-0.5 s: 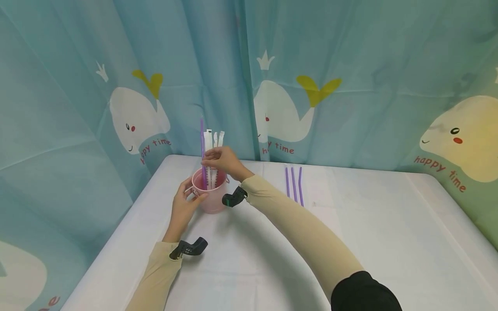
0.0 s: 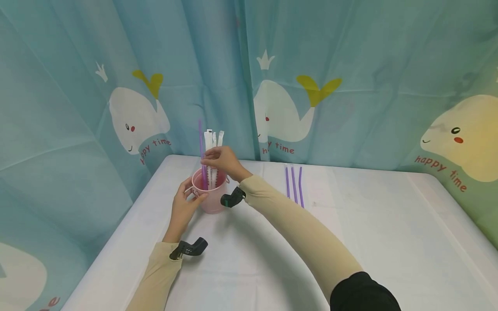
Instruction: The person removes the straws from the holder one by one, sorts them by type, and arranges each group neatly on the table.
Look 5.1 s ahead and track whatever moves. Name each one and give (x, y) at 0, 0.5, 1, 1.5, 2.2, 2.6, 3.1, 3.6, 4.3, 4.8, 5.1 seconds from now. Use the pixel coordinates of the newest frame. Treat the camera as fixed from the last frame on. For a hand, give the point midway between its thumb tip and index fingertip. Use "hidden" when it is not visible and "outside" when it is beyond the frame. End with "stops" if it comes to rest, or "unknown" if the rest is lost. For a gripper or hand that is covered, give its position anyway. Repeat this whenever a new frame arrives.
purple straw: (203, 159) (191, 161) (186, 165) (191, 156) (204, 143) (210, 133) (227, 125) (254, 133) (295, 142) (313, 152) (318, 162)
right hand: (202, 159) (192, 163) (184, 169) (188, 157) (199, 139) (204, 130) (222, 122) (249, 131) (289, 142) (309, 150) (315, 157)

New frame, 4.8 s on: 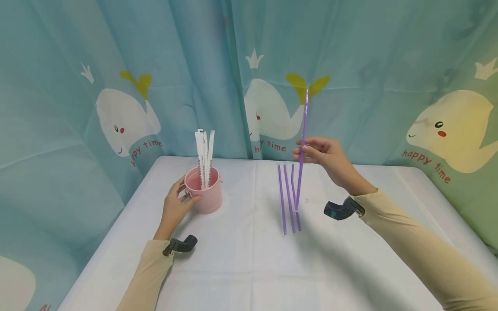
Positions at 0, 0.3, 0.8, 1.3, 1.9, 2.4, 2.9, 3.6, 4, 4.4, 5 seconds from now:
purple straw: (303, 149) (304, 158) (309, 173) (306, 177) (304, 183) (306, 190) (305, 192) (305, 194) (306, 195) (306, 195) (302, 194)
right hand: (299, 147) (305, 154) (310, 170) (307, 175) (305, 177) (306, 181) (305, 185) (303, 187) (304, 187) (305, 187) (308, 188)

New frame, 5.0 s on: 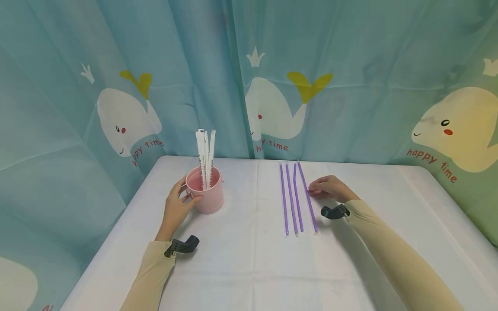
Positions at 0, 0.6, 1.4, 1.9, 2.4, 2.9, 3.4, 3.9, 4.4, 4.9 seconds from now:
white paper-wrapped straw: (211, 160) (211, 160) (211, 160) (211, 160) (211, 160) (211, 160) (210, 161) (212, 159) (211, 154) (210, 147)
right hand: (311, 188) (309, 176) (275, 151) (243, 143) (219, 147) (211, 156) (208, 163) (210, 159) (209, 152) (207, 144)

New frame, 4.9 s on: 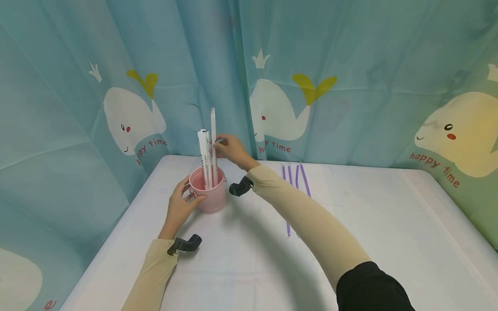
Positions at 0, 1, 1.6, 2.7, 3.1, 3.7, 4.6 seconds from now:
white paper-wrapped straw: (214, 147) (226, 116) (269, 142) (344, 186) (335, 187) (333, 190) (327, 194)
right hand: (211, 143) (220, 120) (263, 140) (339, 179) (332, 179) (330, 180) (326, 187)

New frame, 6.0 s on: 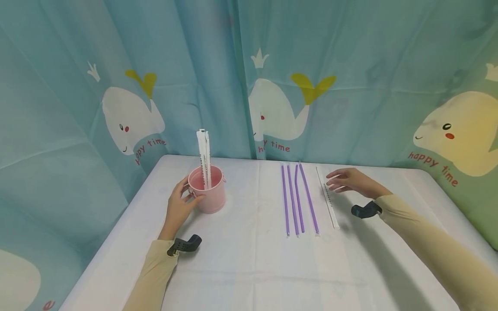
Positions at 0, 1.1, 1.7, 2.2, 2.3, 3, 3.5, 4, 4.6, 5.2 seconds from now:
white paper-wrapped straw: (209, 159) (209, 159) (209, 159) (209, 159) (209, 159) (209, 161) (212, 156) (213, 148) (214, 138) (209, 133)
right hand: (330, 181) (258, 150) (222, 154) (211, 158) (210, 160) (209, 163) (212, 154) (212, 143) (211, 132) (207, 128)

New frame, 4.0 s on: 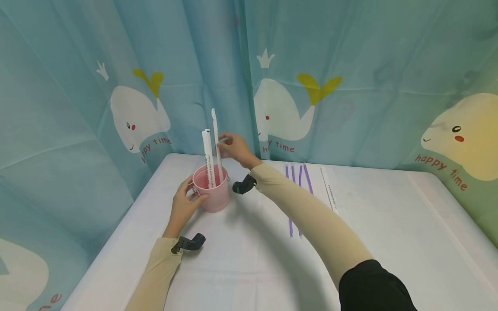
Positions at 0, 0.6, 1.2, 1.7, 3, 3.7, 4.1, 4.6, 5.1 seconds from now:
white paper-wrapped straw: (218, 147) (219, 137) (214, 132) (219, 152) (278, 176) (310, 175) (333, 171) (357, 171) (357, 182)
right hand: (216, 143) (216, 132) (213, 128) (216, 148) (275, 171) (310, 168) (333, 164) (357, 164) (355, 174)

